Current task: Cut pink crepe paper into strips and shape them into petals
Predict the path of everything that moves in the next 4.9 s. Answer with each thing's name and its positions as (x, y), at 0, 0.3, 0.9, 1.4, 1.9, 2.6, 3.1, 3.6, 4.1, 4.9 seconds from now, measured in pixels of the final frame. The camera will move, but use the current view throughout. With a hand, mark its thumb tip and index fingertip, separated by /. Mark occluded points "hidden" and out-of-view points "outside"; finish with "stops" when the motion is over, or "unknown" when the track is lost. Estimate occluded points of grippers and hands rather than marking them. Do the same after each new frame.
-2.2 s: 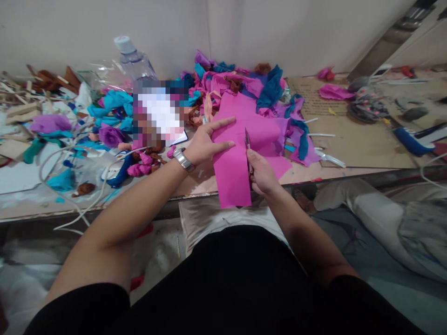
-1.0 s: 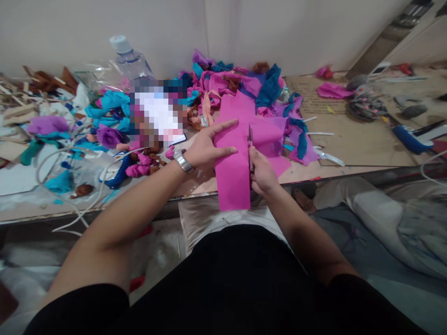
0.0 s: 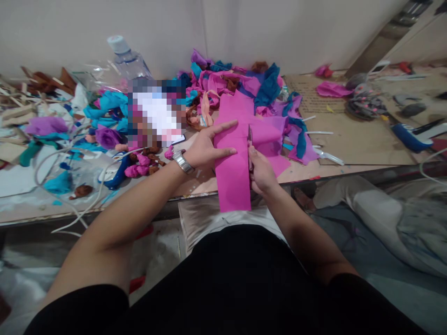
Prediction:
left hand: (237, 157)/(239, 122) (237, 158)/(239, 122) (238, 159)/(239, 122) (237, 164)/(242, 125) (237, 165)/(244, 125) (235, 151)/(238, 123) (234, 148)/(235, 120) (234, 150)/(235, 120) (237, 156)/(240, 123) (237, 156)/(239, 122)

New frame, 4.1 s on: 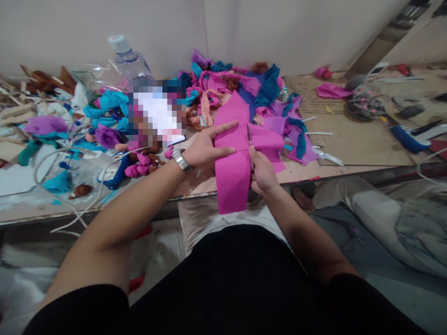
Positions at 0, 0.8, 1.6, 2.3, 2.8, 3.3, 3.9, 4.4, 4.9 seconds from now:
pink crepe paper strip: (233, 154) (235, 154) (235, 153) (229, 152) (228, 141) (229, 140) (235, 145) stops
small metal scissors: (250, 144) (251, 144) (254, 147) (247, 157) (249, 166) (249, 166) (252, 163) (253, 165) hidden
left hand: (237, 156)/(240, 123) (237, 156)/(240, 122) (236, 158)/(240, 120) (234, 149)/(235, 119) (230, 150)/(230, 112) (229, 150)/(231, 110) (236, 162)/(241, 120) stops
right hand: (251, 141)/(246, 156) (251, 143)/(244, 154) (260, 138)/(242, 147) (248, 143)/(243, 156) (247, 146)/(243, 161) (250, 144)/(235, 161) (259, 139)/(241, 157) (260, 139)/(245, 158) (257, 141)/(238, 148)

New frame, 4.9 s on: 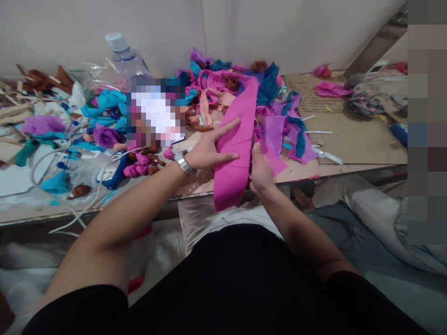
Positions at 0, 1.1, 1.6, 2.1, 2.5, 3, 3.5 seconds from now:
pink crepe paper strip: (235, 146) (222, 154) (225, 142) (224, 134) (228, 133) stops
left hand: (237, 164)/(241, 121) (225, 127)/(229, 120) (232, 142)/(231, 117) (230, 145)/(225, 108) (234, 153)/(231, 111) (236, 153)/(234, 115) (236, 155)/(234, 115)
right hand: (256, 140)/(237, 148) (243, 146)/(240, 169) (248, 146)/(231, 166) (246, 144)/(226, 149) (250, 143)/(232, 142) unknown

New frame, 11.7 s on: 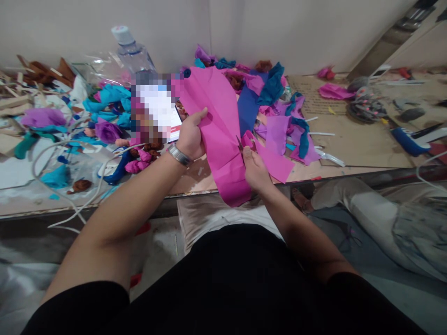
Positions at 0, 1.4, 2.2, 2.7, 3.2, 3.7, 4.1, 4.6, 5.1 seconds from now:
right hand: (247, 144)/(245, 163) (242, 145)/(246, 162) (239, 146)/(245, 163) (234, 151)/(235, 156) (238, 149)/(241, 162) (234, 154)/(244, 168) (234, 153)/(249, 170) (238, 151)/(250, 169) (246, 144)/(249, 162)

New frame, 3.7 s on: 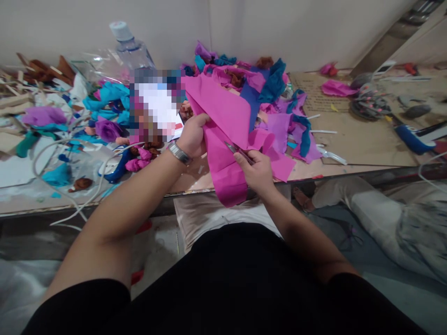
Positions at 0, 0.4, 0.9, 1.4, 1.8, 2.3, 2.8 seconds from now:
small metal scissors: (237, 152) (236, 152) (239, 150) (244, 146) stops
left hand: (214, 117)/(218, 113) (216, 118)/(219, 115) (216, 120)/(220, 115) (216, 116)/(221, 114) (222, 111)/(223, 117) (220, 107)/(222, 115) (221, 117)/(225, 117)
right hand: (234, 152)/(244, 166) (235, 151)/(249, 168) (238, 149)/(250, 168) (246, 142)/(249, 160) (245, 140)/(249, 159) (242, 140)/(250, 160) (248, 139)/(248, 159)

